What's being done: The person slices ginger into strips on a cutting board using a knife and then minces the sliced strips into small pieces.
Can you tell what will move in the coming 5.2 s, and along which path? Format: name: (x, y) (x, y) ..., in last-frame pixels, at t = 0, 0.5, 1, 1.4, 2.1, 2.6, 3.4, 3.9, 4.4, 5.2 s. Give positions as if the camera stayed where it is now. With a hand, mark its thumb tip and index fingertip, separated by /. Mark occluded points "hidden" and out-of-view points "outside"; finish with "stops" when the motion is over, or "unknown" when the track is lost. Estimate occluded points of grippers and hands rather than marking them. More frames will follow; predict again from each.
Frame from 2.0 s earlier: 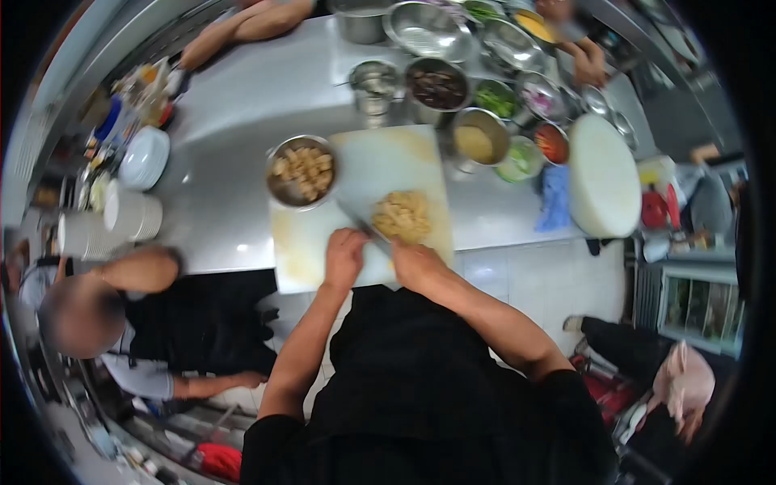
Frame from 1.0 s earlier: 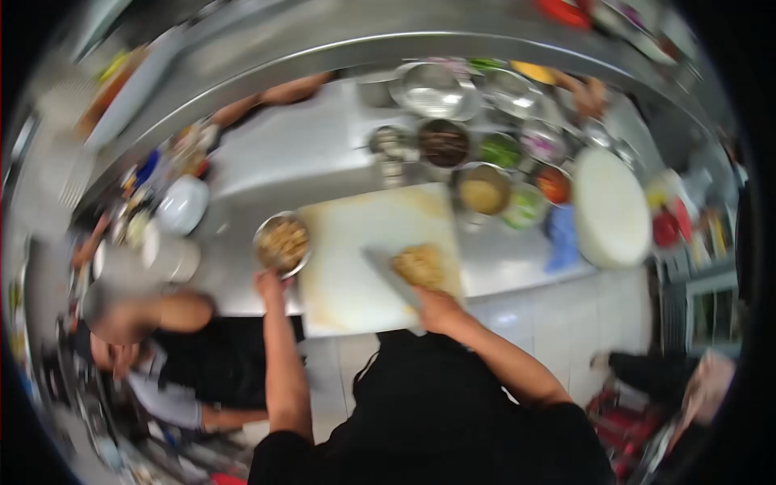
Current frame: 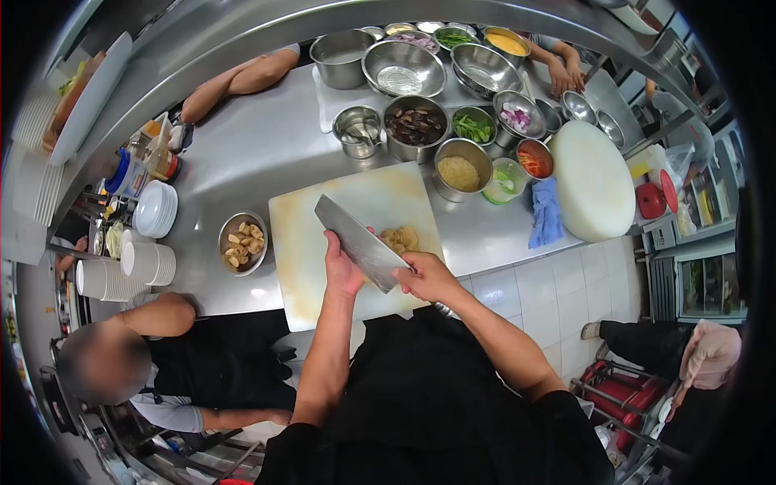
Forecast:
large kitchen knife: (363, 245) (388, 203) (410, 230) (368, 229) (404, 211) (405, 207) (393, 234) (384, 226) (383, 232) (372, 225)
pile of sliced ginger: (393, 244) (395, 264) (405, 257) (378, 261) (384, 249) (388, 252) (378, 255) stops
left hand: (322, 230)/(360, 219) (352, 224)/(368, 231) (418, 279)/(415, 248) (401, 264)/(380, 244) (394, 249)/(375, 222) (411, 246)/(391, 218) (369, 239)/(366, 216) (376, 240)/(379, 233) (376, 239)/(376, 234) (375, 239)/(373, 237)
right hand: (395, 268)/(399, 274) (409, 233)/(415, 242) (421, 265)/(423, 255) (398, 257)/(396, 246) (428, 243)/(426, 236) (430, 238)/(429, 236) (426, 257)/(424, 249) (419, 264)/(420, 258) (420, 263)/(421, 257) (404, 254)/(406, 247)

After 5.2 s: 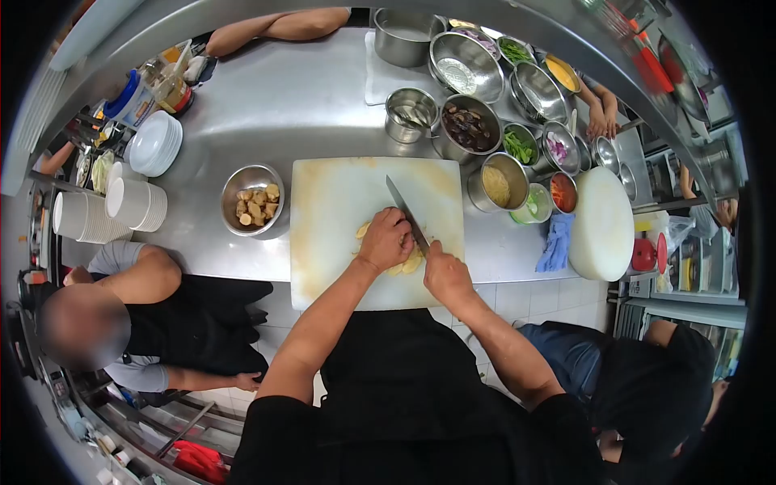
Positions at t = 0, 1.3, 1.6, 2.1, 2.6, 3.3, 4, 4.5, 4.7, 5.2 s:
right hand: (435, 255)/(437, 248) (441, 265)/(443, 254) (444, 265)/(443, 254) (436, 259)/(434, 252) (434, 263)/(433, 253) (421, 256)/(424, 249) (436, 270)/(434, 258) (427, 260)/(426, 247) (425, 265)/(424, 256) (434, 260)/(433, 251)

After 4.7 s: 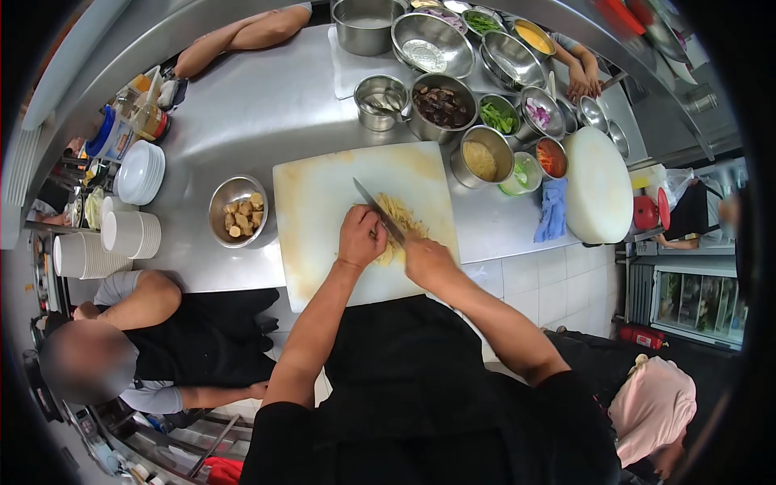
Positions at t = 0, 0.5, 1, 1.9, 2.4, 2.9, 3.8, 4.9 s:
large kitchen knife: (381, 213) (385, 212) (377, 208) (371, 212) (388, 206) (441, 208) (440, 228) (424, 225)
left hand: (378, 219)/(377, 218) (377, 220)/(377, 217) (373, 225)/(376, 222) (372, 224)/(371, 221) (374, 226)/(372, 222) (415, 260)/(416, 256) (350, 131)/(354, 132) (371, 206)/(374, 196)
right hand: (415, 251)/(413, 242) (422, 245)/(420, 235) (410, 245)/(409, 234) (408, 247)/(406, 238) (418, 232)/(425, 222) (464, 237)/(469, 229) (456, 267)/(464, 260) (445, 257)/(451, 251)

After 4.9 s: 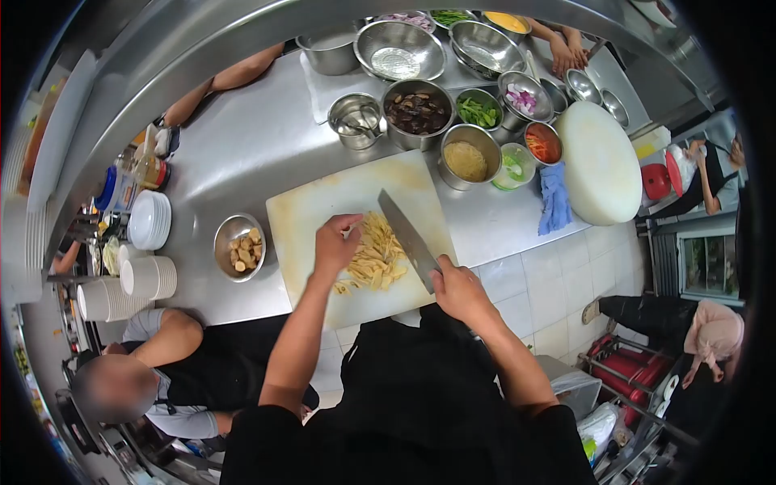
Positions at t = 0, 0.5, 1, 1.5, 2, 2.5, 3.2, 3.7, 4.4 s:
large kitchen knife: (409, 239) (383, 234) (377, 245) (396, 231) (401, 231) (374, 245) (363, 240) stops
left hand: (359, 227)/(360, 216) (358, 242)/(361, 235) (383, 449)/(385, 437) (383, 279)/(386, 270) (383, 270)/(384, 269) (354, 250)/(358, 243) stops
right hand: (434, 268)/(441, 261) (416, 260)/(420, 251) (412, 273)/(416, 263) (425, 261)/(430, 255) (430, 265)/(436, 260) (412, 278)/(416, 271) (406, 274)/(405, 266) (404, 278)/(401, 269) (397, 272)/(396, 264)

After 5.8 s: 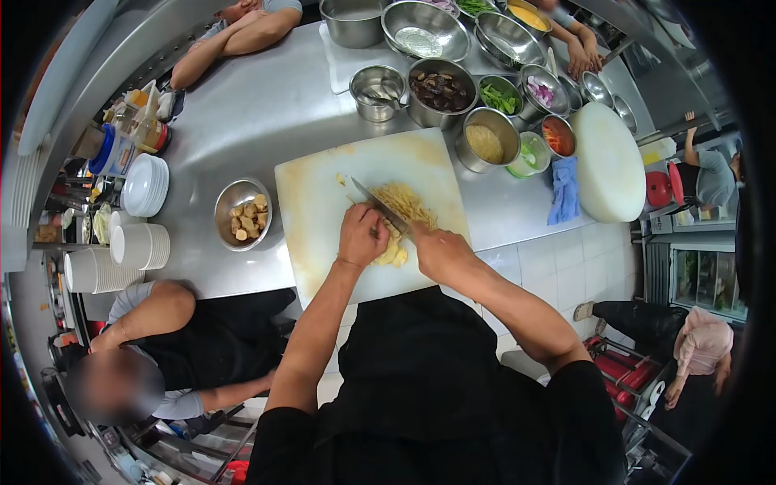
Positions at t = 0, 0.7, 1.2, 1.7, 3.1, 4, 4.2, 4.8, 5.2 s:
large kitchen knife: (383, 210) (381, 210) (377, 211) (372, 207) (373, 217) (367, 221) (368, 220) (365, 219) (380, 220)
left hand: (379, 219)/(379, 214) (378, 219)/(377, 215) (374, 226)/(376, 220) (374, 225)/(375, 220) (373, 226)/(371, 225) (368, 232)/(369, 229) (369, 234)/(369, 229) (368, 234)/(367, 232) (364, 225)/(364, 223)
right hand: (428, 244)/(425, 236) (424, 247)/(421, 238) (419, 245)/(417, 237) (414, 241)/(411, 232) (416, 254)/(413, 243) (407, 255)/(404, 245) (411, 252)/(409, 242) (407, 251)/(405, 241) (411, 244)/(414, 233)

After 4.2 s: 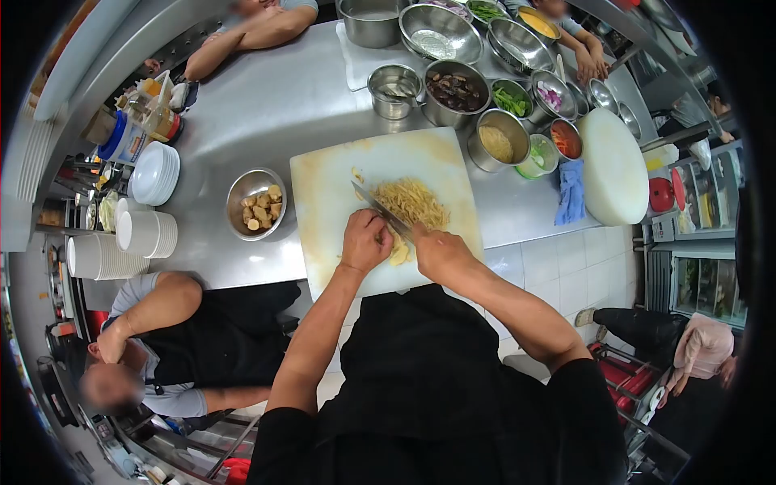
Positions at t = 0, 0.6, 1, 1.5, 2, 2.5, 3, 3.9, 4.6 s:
large kitchen knife: (384, 212) (381, 212) (396, 212) (397, 210) (423, 207) (424, 197) (413, 187) (426, 198) (415, 215)
left hand: (383, 227)/(384, 222) (383, 227)/(383, 224) (380, 218)/(379, 216) (335, 161)/(355, 157) (392, 199)/(377, 192) (408, 253)/(387, 203) (413, 239)/(394, 201) (402, 234)/(386, 202) (398, 224)/(398, 209)
right hand: (426, 244)/(424, 235) (421, 244)/(419, 235) (426, 237)/(429, 227) (426, 239)/(424, 223) (447, 234)/(443, 224) (444, 232)/(446, 216) (427, 225)/(428, 212) (451, 247)/(448, 224) (455, 254)/(454, 246)

